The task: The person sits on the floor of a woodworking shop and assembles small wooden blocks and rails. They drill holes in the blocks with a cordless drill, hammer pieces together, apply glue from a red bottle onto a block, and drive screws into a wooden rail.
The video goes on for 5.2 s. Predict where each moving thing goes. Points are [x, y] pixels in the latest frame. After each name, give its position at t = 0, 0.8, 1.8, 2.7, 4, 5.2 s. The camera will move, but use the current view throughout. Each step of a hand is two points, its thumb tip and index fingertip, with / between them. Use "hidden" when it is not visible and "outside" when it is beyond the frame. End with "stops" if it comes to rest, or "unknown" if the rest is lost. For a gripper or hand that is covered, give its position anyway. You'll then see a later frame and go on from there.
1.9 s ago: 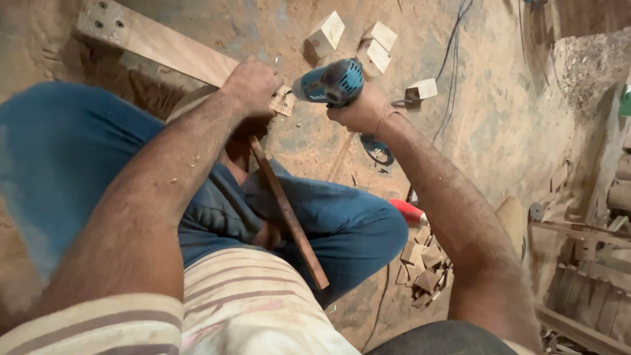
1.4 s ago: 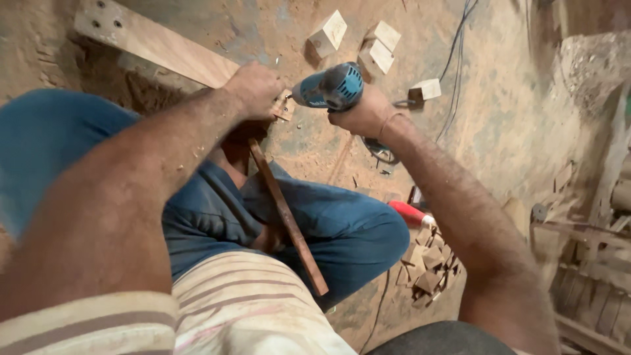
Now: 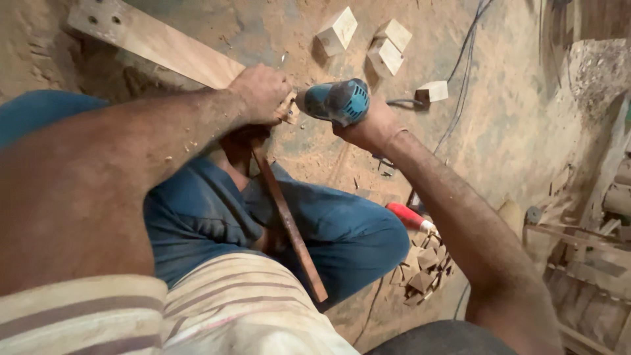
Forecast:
teal power drill: [337, 103] [338, 124] [331, 123] [343, 137] [317, 155] [317, 155]
wooden rail with two attached blocks: [182, 55] [186, 55] [184, 55] [187, 54] [268, 92] [304, 84]
left hand: [281, 114]/[277, 95] [273, 124]/[278, 95] [274, 115]/[273, 98] [263, 112]/[271, 88] [276, 98]/[299, 59] [317, 104]/[334, 34]
right hand: [337, 125]/[339, 101] [330, 149]/[336, 137] [330, 142]/[332, 124] [338, 152]/[351, 139] [295, 116]/[342, 70] [343, 120]/[413, 77]

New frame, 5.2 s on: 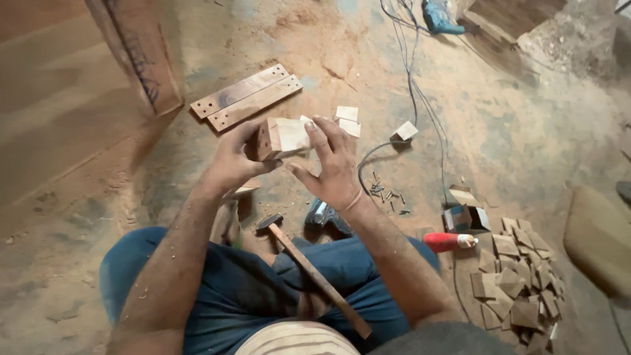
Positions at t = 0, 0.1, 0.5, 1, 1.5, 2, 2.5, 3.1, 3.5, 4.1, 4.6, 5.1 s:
wooden rail with two attached blocks: [261, 158] [262, 160] [258, 156] [264, 161] [271, 161] [276, 167] [283, 172] [282, 175] [285, 178] [275, 164] [275, 165] [273, 169]
wooden-handled hammer: [315, 275] [315, 275] [315, 275] [318, 274] [360, 180] [345, 191] [411, 144] [431, 145] [350, 190] [330, 271] [306, 274] [309, 276]
left hand: [279, 167]/[272, 127] [279, 167]/[273, 128] [274, 157]/[260, 121] [281, 164]/[264, 127] [290, 170]/[272, 144] [293, 171]/[266, 143] [301, 179]/[273, 150] [300, 181]/[275, 152] [302, 183]/[278, 155] [288, 177]/[272, 143] [290, 174]/[276, 162] [285, 183]/[262, 153]
right hand: [293, 167]/[308, 122] [285, 166]/[296, 116] [299, 197]/[305, 192] [288, 248]/[289, 232] [349, 189]/[345, 185] [342, 190]/[343, 186] [372, 179]/[370, 170] [363, 191]/[363, 178] [349, 193]/[358, 190] [310, 244]/[314, 253] [279, 254]/[288, 256] [282, 249]/[286, 254]

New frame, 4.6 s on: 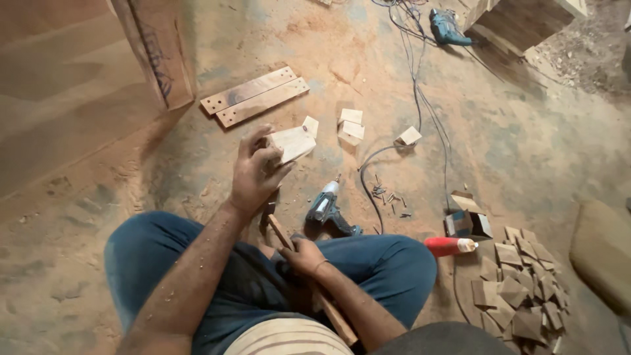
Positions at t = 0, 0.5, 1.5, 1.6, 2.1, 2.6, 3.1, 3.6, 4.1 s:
wooden rail with two attached blocks: [278, 156] [276, 162] [238, 169] [243, 169] [262, 167] [258, 175] [232, 184] [227, 185] [228, 179]
left hand: [292, 166]/[279, 152] [287, 176]/[266, 146] [283, 189]/[290, 157] [284, 185]/[292, 155] [295, 181]/[313, 169] [295, 192]/[308, 169] [272, 202]/[276, 172] [274, 197]/[276, 171] [285, 192]/[284, 167]
right hand: [279, 249]/[288, 252] [282, 245]/[286, 250] [354, 205]/[362, 206] [359, 193]/[367, 197] [349, 186]/[357, 187] [359, 184]/[367, 187] [380, 196]/[388, 195] [383, 207]/[390, 203] [358, 185]/[360, 182]

